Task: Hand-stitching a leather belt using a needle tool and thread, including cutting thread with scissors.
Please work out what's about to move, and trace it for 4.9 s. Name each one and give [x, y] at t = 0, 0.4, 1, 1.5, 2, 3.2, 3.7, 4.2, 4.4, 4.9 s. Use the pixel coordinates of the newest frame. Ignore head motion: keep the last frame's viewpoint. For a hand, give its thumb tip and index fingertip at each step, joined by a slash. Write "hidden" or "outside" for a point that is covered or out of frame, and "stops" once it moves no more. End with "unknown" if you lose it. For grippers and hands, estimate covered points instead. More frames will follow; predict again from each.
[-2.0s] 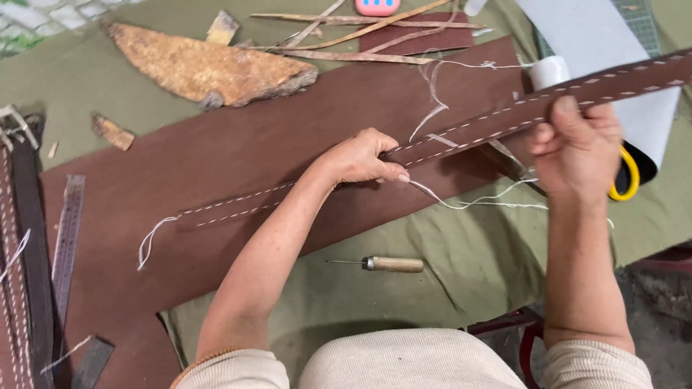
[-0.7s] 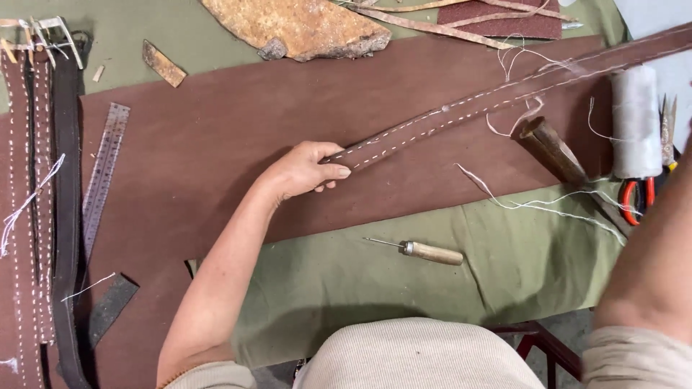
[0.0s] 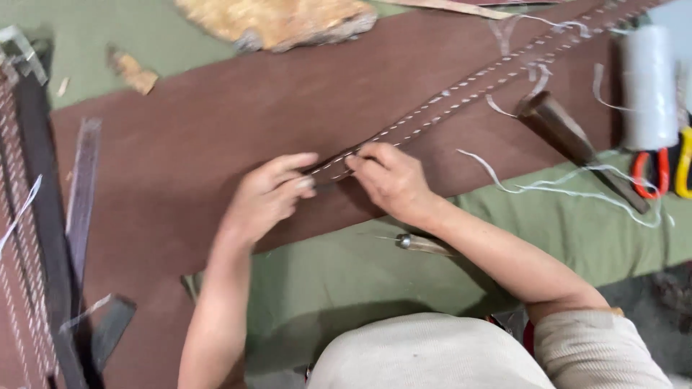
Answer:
brown leather belt with white stitching: [487, 78] [483, 83] [494, 91] stops
white thread spool: [649, 86] [649, 86] [683, 78] [590, 129] [480, 227] [380, 285] [443, 221] [429, 154] [413, 146] [455, 174]
long length of white thread: hidden hidden hidden hidden [462, 184] [354, 187] [249, 216] [244, 230] [269, 240] [307, 261]
left hand: [304, 179]/[309, 154] [246, 151]/[223, 136] [477, 165]/[485, 153] [575, 201]/[534, 139] [426, 171]/[433, 176] [195, 189]/[236, 183] [37, 224]/[52, 207] [32, 290]/[34, 277] [75, 284]/[47, 293] [459, 209]/[443, 186]
right hand: [357, 170]/[355, 167] [380, 185]/[379, 162] [645, 127]/outside [566, 187]/[639, 139] [487, 252]/[503, 206] [429, 268]/[393, 251] [461, 274]/[399, 214] [423, 202]/[428, 138] [420, 198]/[434, 125] [453, 216]/[486, 153]

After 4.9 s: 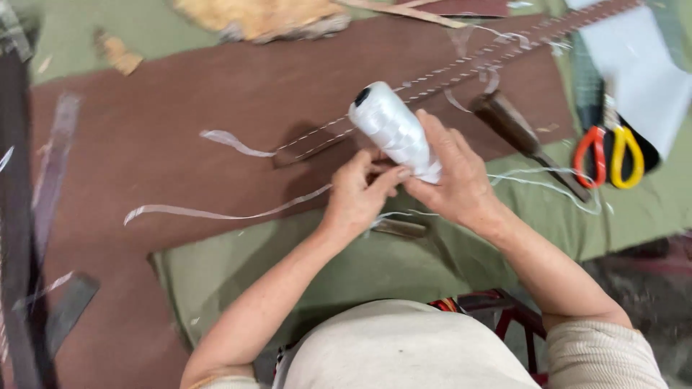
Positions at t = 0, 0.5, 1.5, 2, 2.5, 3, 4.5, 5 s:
brown leather belt with white stitching: [460, 70] [460, 70] [460, 70] [460, 70] [460, 70] [460, 70] [422, 83] [415, 86]
white thread spool: [396, 132] [542, 81] [545, 100] stops
scissors with red and yellow handles: [610, 128] [610, 128] [609, 128] [551, 171] [547, 148] [595, 171] [597, 164] [597, 164]
long length of white thread: [259, 214] [369, 147] [371, 147] [365, 153] [364, 151] [356, 157] [115, 212] [115, 212]
left hand: [403, 171]/[391, 153] [507, 92]/[508, 93] [512, 93]/[513, 96] [507, 95]/[506, 93] [509, 96]/[510, 95] [491, 88]/[492, 88] [125, 208]/[112, 174] [262, 177]/[265, 165]
right hand: [396, 175]/[420, 112] [530, 122]/[573, 73] [609, 160]/[614, 145] [561, 195]/[558, 159] [577, 146]/[538, 170] [585, 171]/[602, 149] [317, 131]/[314, 119] [302, 147]/[299, 139]

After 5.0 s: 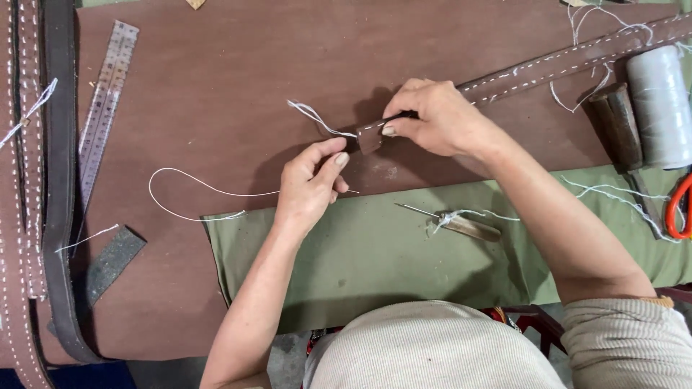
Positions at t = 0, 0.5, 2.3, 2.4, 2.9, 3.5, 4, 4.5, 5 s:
brown leather belt with white stitching: [530, 75] [527, 75] [601, 77] [601, 77] [601, 77] [601, 77] [556, 85] [535, 68] [544, 65]
wooden-handled stitching awl: [457, 224] [457, 224] outside outside [654, 195] outside [412, 130] [394, 106] [401, 101]
short scrap of white thread: [447, 218] [447, 218] [526, 154] [473, 155] [589, 216] stops
left hand: [343, 158]/[343, 144] [358, 140]/[365, 146] [594, 143]/[607, 145] [534, 152]/[540, 157] [535, 179]/[560, 154] [308, 140]/[309, 135] [332, 152]/[327, 145] [354, 159]/[346, 147] [368, 151]/[370, 161]
right hand: [387, 129]/[386, 119] [394, 121]/[393, 112] outside [688, 250]/outside [590, 196]/[623, 197] outside [413, 143]/[412, 117] [390, 126]/[394, 111] [401, 126]/[409, 117]

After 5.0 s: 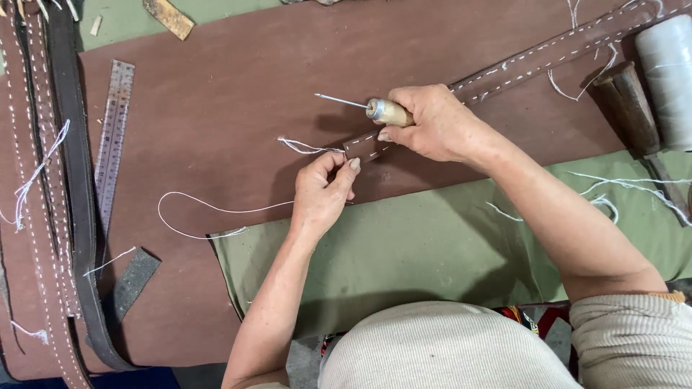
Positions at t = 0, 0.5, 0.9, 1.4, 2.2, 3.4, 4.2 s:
brown leather belt with white stitching: [519, 67] [507, 65] [533, 66] [539, 68] [578, 71] [585, 60] [593, 61]
wooden-handled stitching awl: [385, 110] [435, 176] [434, 212] [429, 210] [426, 196] [448, 190] hidden
left hand: [355, 164]/[359, 173] [358, 154]/[366, 171] [369, 164]/[375, 176] [372, 163]/[379, 180] [396, 184]/[399, 198] [412, 188]/[417, 201] [430, 197]/[434, 202]
right hand: [387, 136]/[394, 125] [434, 187]/[423, 164] [434, 218]/[419, 196] [424, 214]/[413, 198] [416, 198]/[413, 182] [449, 186]/[439, 176] [444, 179]/[434, 176]

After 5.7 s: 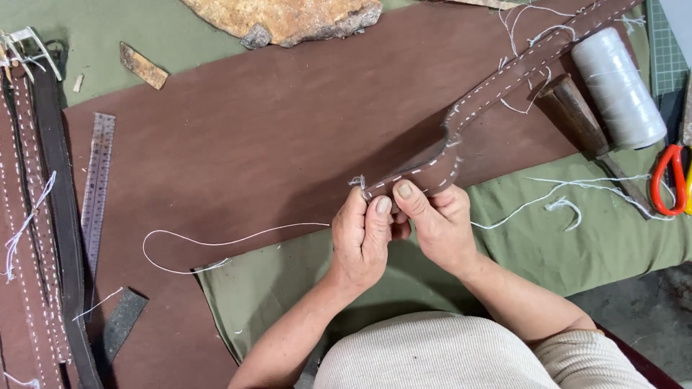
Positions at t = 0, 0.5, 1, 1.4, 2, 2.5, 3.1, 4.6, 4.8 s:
brown leather belt with white stitching: [497, 86] [492, 71] [510, 74] [499, 79] [500, 70] [500, 72] [487, 83] [478, 91] [479, 91]
wooden-handled stitching awl: hidden hidden hidden [385, 207] [384, 201] [388, 204] [383, 216] [379, 221] [379, 222]
long length of white thread: [159, 230] [159, 230] [159, 230] [159, 230] [159, 230] [159, 230] [159, 230] [233, 220] [233, 220]
left hand: [387, 195]/[398, 209] [380, 185]/[392, 202] [359, 183]/[373, 199] [343, 175]/[353, 193] [339, 168]/[350, 185] [338, 170]/[349, 189] [317, 189]/[334, 199] [329, 198]/[334, 190] [327, 200]/[340, 194]
right hand: [401, 184]/[395, 209] [398, 178]/[394, 213] [393, 182]/[391, 205] [392, 205]/[376, 208] [386, 206]/[379, 203] [389, 211]/[382, 201] [391, 211]/[376, 213] [384, 219]/[374, 223] [382, 221]/[374, 225]

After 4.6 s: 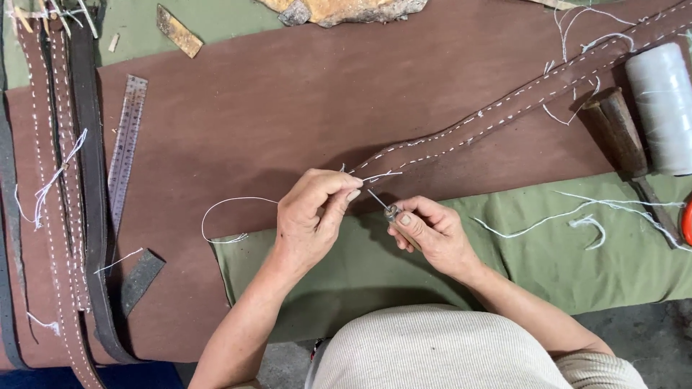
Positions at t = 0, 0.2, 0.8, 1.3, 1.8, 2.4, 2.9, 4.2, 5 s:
long length of white thread: [254, 198] [254, 198] [258, 200] [266, 213] [273, 224] [276, 230] [279, 224] [288, 225] [289, 226]
left hand: [352, 189]/[359, 181] [350, 190]/[364, 186] [361, 195]/[371, 187] [361, 184]/[342, 174] [365, 180]/[362, 192] [370, 180]/[366, 197] [372, 180]/[368, 196] [388, 194]/[384, 206] [391, 193]/[393, 204]
right hand: [403, 215]/[392, 218] [401, 216]/[391, 219] [402, 223]/[392, 221] [396, 219]/[390, 205] [392, 217]/[393, 197] [375, 210]/[365, 210] [379, 209]/[372, 211] [380, 171]/[386, 169] [392, 210]/[396, 203]

